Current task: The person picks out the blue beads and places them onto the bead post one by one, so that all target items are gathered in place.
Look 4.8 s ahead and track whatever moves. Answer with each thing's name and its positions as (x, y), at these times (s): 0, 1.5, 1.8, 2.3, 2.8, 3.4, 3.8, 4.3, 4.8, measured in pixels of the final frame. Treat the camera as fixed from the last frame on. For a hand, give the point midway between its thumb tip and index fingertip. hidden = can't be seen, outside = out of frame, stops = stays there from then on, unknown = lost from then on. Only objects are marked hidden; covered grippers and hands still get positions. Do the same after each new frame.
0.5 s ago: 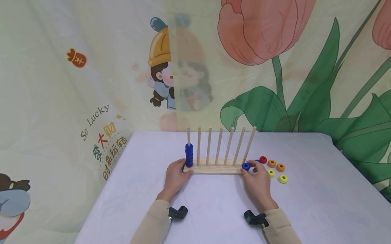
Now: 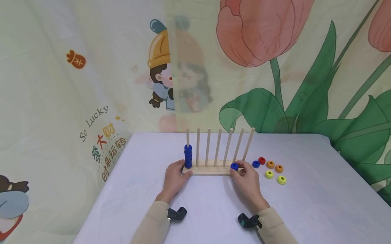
blue bead: (235, 167) (195, 141) (193, 133) (189, 126) (187, 129) (188, 143) stops
right hand: (232, 168) (192, 141) (190, 133) (187, 126) (185, 129) (187, 129) (196, 138) (212, 162) (229, 169)

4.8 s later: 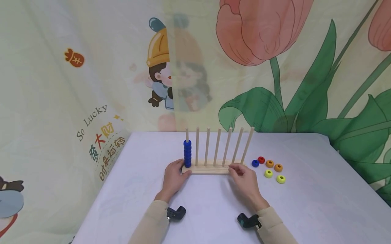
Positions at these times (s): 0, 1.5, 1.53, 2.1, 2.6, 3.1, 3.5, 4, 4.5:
blue bead: (255, 163) (255, 163) (255, 163) (250, 166) (252, 167) (248, 166) (240, 168) (227, 165) (211, 155)
right hand: (229, 168) (253, 163) (253, 163) (251, 167) (252, 168) (247, 167) (238, 169) (224, 167) (209, 156)

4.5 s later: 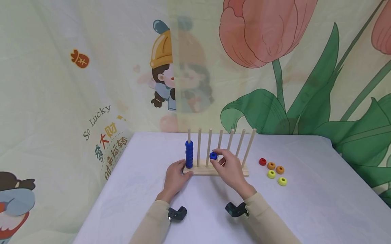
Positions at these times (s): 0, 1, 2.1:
blue bead: (213, 156) (197, 131) (189, 129)
right hand: (211, 157) (196, 131) (186, 129)

